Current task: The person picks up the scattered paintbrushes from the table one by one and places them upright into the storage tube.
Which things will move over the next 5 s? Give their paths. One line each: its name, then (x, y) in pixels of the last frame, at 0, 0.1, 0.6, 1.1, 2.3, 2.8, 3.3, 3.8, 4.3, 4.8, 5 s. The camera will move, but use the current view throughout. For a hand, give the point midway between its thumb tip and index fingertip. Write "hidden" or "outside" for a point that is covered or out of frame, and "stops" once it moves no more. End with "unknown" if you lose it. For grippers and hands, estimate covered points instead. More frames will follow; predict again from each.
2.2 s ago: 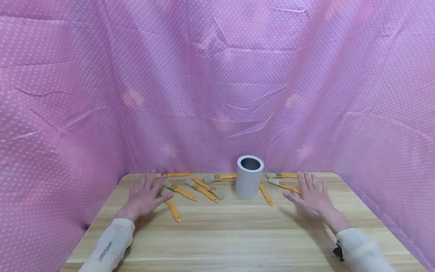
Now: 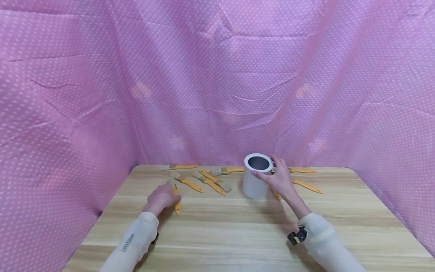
white storage tube: (257, 177) (257, 177) (254, 178) (250, 181) (238, 193) stops
orange-handled paintbrush: (177, 200) (174, 199) (168, 194) (169, 186) (220, 152) (230, 162) (239, 182) stops
orange-handled paintbrush: (189, 184) (189, 184) (189, 184) (189, 184) (189, 184) (189, 184) (189, 184) (189, 184) (193, 188) (179, 189) (179, 188)
left hand: (172, 195) (170, 196) (166, 196) (168, 187) (216, 155) (225, 164) (216, 159) (197, 171) (191, 186) (175, 189) (176, 187)
right hand: (258, 164) (257, 164) (255, 166) (250, 169) (238, 179) stops

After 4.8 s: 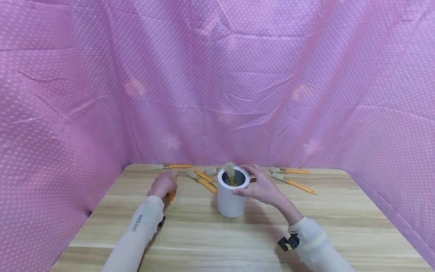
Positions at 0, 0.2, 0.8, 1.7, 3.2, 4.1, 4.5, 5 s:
orange-handled paintbrush: (173, 188) (173, 187) (176, 181) (200, 168) (221, 166) (228, 181) stops
left hand: (169, 188) (170, 186) (173, 181) (196, 168) (216, 165) (205, 168) (204, 181) (200, 189)

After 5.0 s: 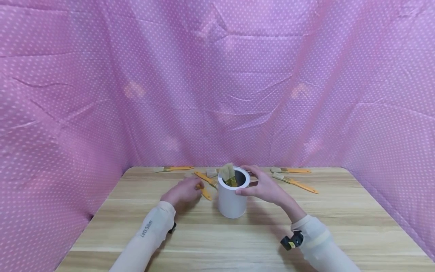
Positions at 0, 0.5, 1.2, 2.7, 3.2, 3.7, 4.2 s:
orange-handled paintbrush: (201, 188) (197, 191) (187, 192) (192, 173) (209, 161) (220, 158) (226, 164)
left hand: (200, 190) (195, 186) (184, 192) (191, 175) (207, 165) (218, 161) (224, 168)

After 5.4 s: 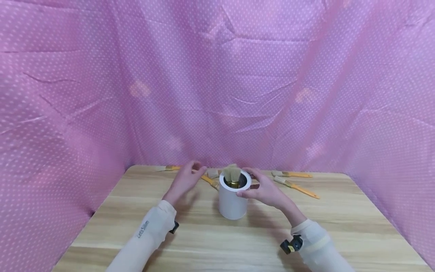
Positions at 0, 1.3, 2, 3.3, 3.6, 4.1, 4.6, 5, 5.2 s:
orange-handled paintbrush: (174, 168) (170, 169) (167, 183) (204, 162) (217, 156) (226, 161) (231, 180) hidden hidden
left hand: (201, 165) (179, 177) (166, 182) (201, 167) (215, 163) (224, 167) (223, 163) (215, 161) (209, 167)

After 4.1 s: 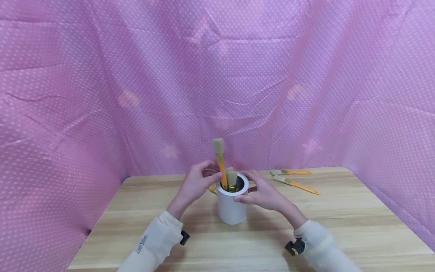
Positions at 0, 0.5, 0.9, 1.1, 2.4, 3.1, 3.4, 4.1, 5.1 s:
orange-handled paintbrush: (222, 165) (228, 184) hidden hidden hidden hidden hidden hidden hidden
orange-handled paintbrush: (211, 189) (211, 189) (211, 189) (211, 189) (195, 187) (195, 187) (195, 187) (197, 172) (225, 158)
left hand: (219, 171) (218, 168) (210, 166) (205, 172) (182, 187) (181, 190) (183, 190) (190, 181) (222, 169)

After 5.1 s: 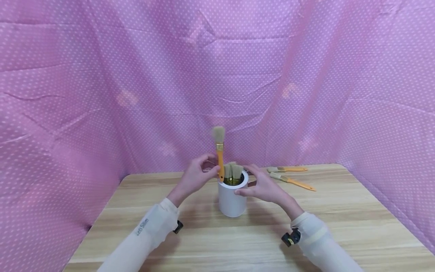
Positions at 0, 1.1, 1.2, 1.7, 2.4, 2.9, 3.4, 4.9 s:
white storage tube: (232, 193) (231, 192) (232, 194) (219, 192) (197, 190) (186, 188) (184, 188) (183, 192)
orange-handled paintbrush: (214, 175) (214, 175) (214, 175) (214, 175) (214, 175) (221, 174) (220, 174) (220, 167)
left hand: (217, 165) (225, 178) (225, 178) (211, 179) (189, 177) (177, 175) (175, 175) (173, 178)
right hand: (233, 179) (233, 180) (233, 181) (238, 174) (230, 166) (227, 174) (228, 175) (225, 173)

